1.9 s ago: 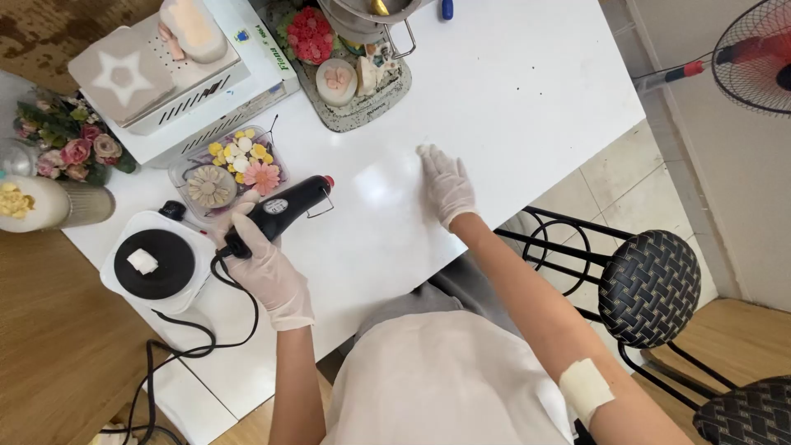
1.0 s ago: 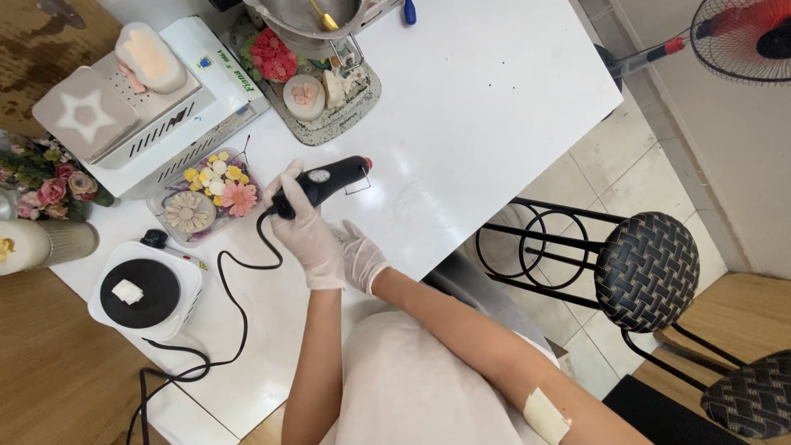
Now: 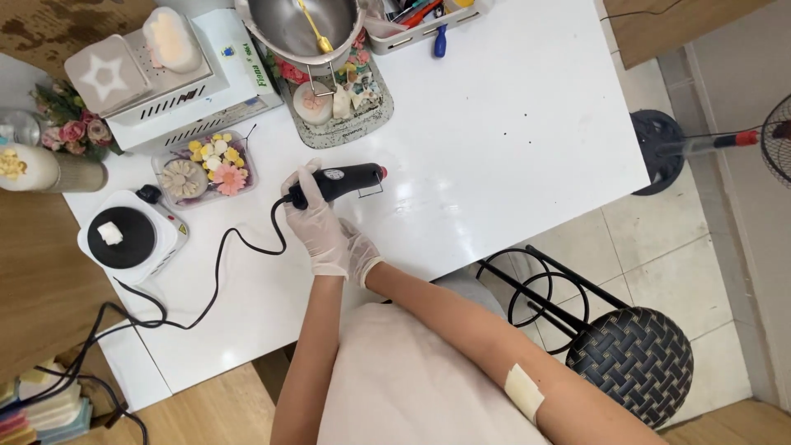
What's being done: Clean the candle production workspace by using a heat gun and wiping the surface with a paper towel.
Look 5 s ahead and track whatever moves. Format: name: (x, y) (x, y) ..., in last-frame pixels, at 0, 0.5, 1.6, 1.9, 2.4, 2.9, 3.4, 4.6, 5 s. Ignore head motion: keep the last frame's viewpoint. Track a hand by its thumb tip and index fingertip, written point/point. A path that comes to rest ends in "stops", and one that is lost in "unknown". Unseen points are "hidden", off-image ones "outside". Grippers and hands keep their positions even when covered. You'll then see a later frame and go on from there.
black heat gun with red nozzle: (336, 182) (341, 178) (308, 217) (297, 230) (236, 260) (205, 328) (221, 309) (220, 273) (249, 295)
crumpled white paper towel: hidden hidden (366, 193) (439, 131) (374, 165) (396, 137) (392, 176) (343, 207) (335, 203)
left hand: (304, 173)/(310, 170) (299, 174)/(305, 172) (261, 223)/(274, 219) (248, 239)/(263, 234) (176, 284)/(196, 272) (146, 343)/(164, 337) (178, 303)/(190, 299) (194, 253)/(205, 251) (225, 267)/(234, 274)
right hand: (341, 223)/(324, 219) (342, 228)/(333, 219) (381, 214)/(372, 187) (434, 160)/(424, 130) (393, 182)/(369, 163) (410, 156)/(395, 135) (404, 191)/(387, 174) (363, 223)/(341, 207) (363, 216)/(338, 202)

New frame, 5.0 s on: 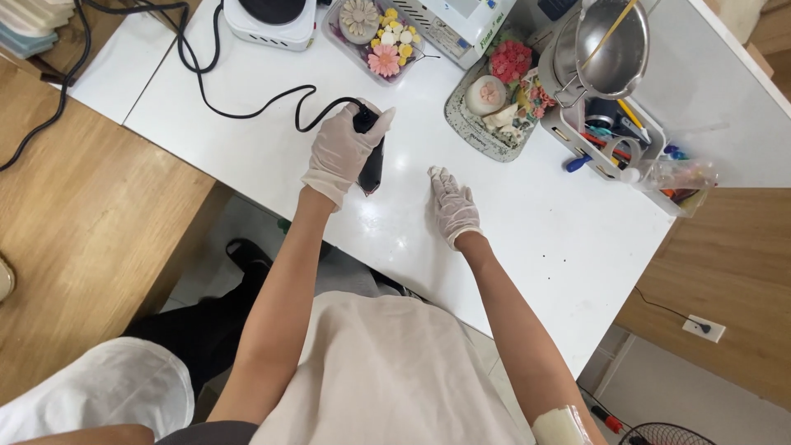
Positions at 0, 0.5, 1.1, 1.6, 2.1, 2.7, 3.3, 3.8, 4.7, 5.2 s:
black heat gun with red nozzle: (371, 152) (228, 111) (251, 155) (247, 152) (246, 149) (248, 153) (217, 151) (216, 156) (236, 153) (242, 166)
crumpled white paper towel: (434, 172) (434, 170) (435, 172) (434, 173) (436, 173) (434, 172) (280, 192) (342, 125) (301, 216) (311, 194)
left hand: (394, 116)/(375, 128) (212, 58)/(217, 72) (241, 91)/(241, 115) (229, 92)/(236, 117) (226, 88)/(231, 108) (229, 92)/(233, 117) (183, 103)/(202, 122) (178, 112)/(198, 129) (195, 111)/(213, 124) (195, 123)/(213, 135)
right hand: (441, 200)/(434, 173) (435, 198)/(433, 169) (434, 199)/(434, 172) (433, 198)/(434, 171) (433, 198)/(434, 171) (433, 196)/(433, 169) (301, 209)/(281, 183) (353, 160)/(343, 127) (331, 226)/(302, 211) (336, 206)/(309, 186)

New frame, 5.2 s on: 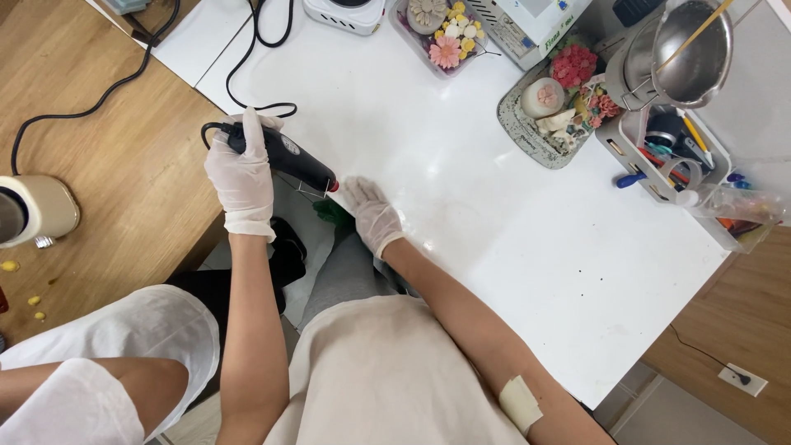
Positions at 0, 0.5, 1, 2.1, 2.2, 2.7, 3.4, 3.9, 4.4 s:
black heat gun with red nozzle: (289, 157) (313, 169) (371, 161) (367, 148) (367, 151) (412, 177) (467, 179) (475, 185) (461, 169)
crumpled white paper towel: (347, 185) (447, 146) (488, 155) (415, 186) (466, 164) (535, 181) (545, 193) stops
left hand: (251, 110)/(265, 123) (276, 127)/(289, 140) (353, 122)/(358, 131) (352, 106)/(355, 119) (349, 108)/(354, 121) (395, 136)/(398, 146) (459, 134)/(458, 147) (467, 141)/(464, 151) (452, 123)/(451, 136)
right hand: (370, 201)/(346, 177) (457, 169)/(446, 144) (490, 181)/(493, 155) (432, 209)/(418, 183) (473, 192)/(468, 161) (534, 204)/(536, 181) (543, 217)/(546, 193) stops

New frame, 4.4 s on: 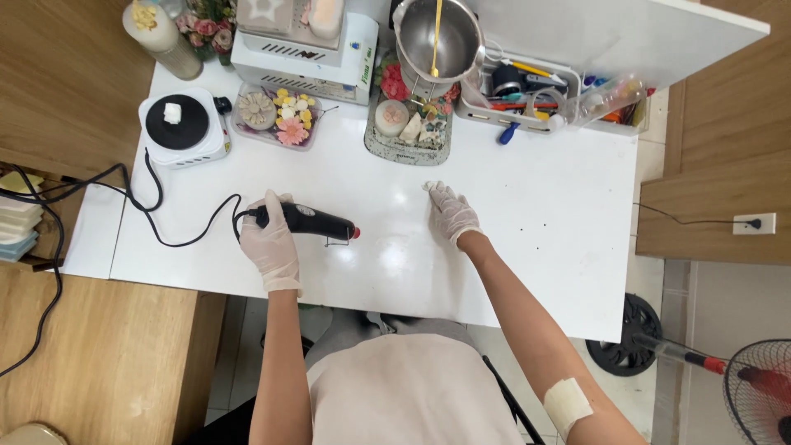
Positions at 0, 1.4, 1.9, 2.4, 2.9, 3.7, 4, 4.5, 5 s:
black heat gun with red nozzle: (308, 220) (327, 225) (355, 229) (367, 238) (361, 250) (354, 231) (374, 224) (387, 223) (332, 224)
crumpled white paper towel: (429, 187) (431, 184) (437, 186) (446, 188) (443, 192) (441, 188) (441, 188) (439, 189) (401, 262)
left hand: (270, 192)/(284, 200) (297, 181)/(303, 191) (321, 192)/(333, 201) (333, 205)/(343, 213) (324, 224)/(332, 228) (319, 207)/(326, 212) (345, 201)/(349, 207) (373, 201)/(374, 207) (307, 207)/(311, 211)
right hand: (438, 205)/(429, 186) (431, 209)/(431, 181) (439, 210)/(438, 184) (447, 214)/(447, 187) (454, 214)/(445, 190) (449, 211)/(444, 188) (445, 210)/(444, 188) (445, 209)/(443, 189) (423, 270)/(409, 247)

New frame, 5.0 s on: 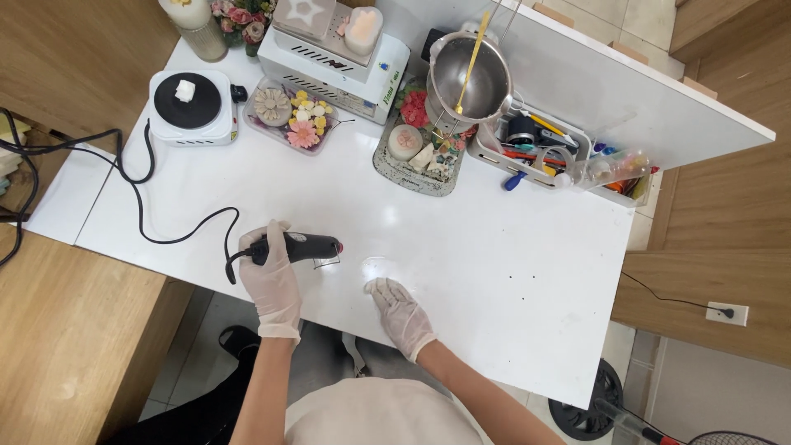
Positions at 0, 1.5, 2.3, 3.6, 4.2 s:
black heat gun with red nozzle: (299, 246) (321, 241) (327, 245) (275, 235) (275, 241)
crumpled white paper towel: (371, 287) (401, 205) (400, 210) (362, 263) (338, 291)
left hand: (276, 225)/(281, 229) (310, 212)/(310, 219) (317, 216)/(317, 223) (255, 208)/(260, 215) (255, 214)/(259, 221)
right hand: (392, 299)/(382, 274) (408, 226)/(401, 205) (408, 233)/(402, 212) (379, 281)/(362, 262) (358, 302)/(340, 281)

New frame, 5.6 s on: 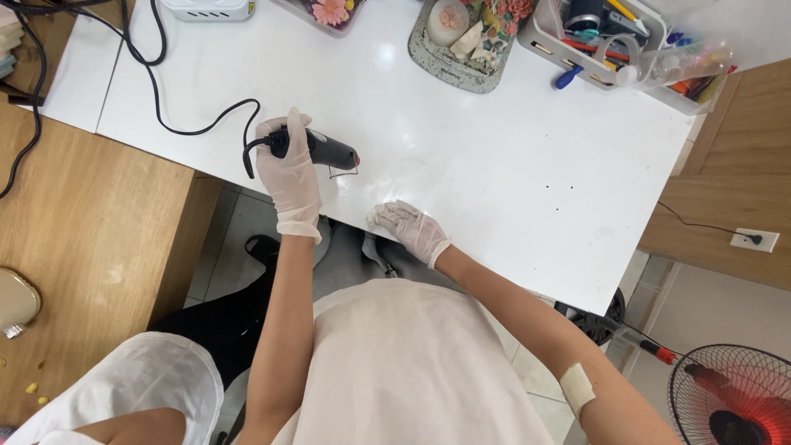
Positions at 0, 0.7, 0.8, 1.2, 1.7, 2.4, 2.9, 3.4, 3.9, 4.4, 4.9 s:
black heat gun with red nozzle: (319, 147) (324, 149) (330, 149) (337, 146) (335, 152) (339, 151) (361, 152) (367, 152) stops
crumpled white paper towel: (374, 218) (397, 239) (403, 239) (439, 225) (432, 227) (437, 221) (450, 228) stops
left hand: (295, 116)/(300, 124) (301, 117)/(306, 125) (308, 115)/(313, 124) (316, 111)/(317, 120) (313, 116)/(316, 125) (316, 118)/(317, 126) (343, 119)/(344, 126) (348, 118)/(351, 127) stops
right hand: (393, 229)/(375, 214) (404, 245)/(397, 232) (409, 241)/(404, 228) (448, 223)/(436, 208) (438, 226)/(434, 219) (437, 224)/(436, 210) (456, 224)/(455, 220) (458, 223)/(456, 219) (455, 221)/(453, 216) stops

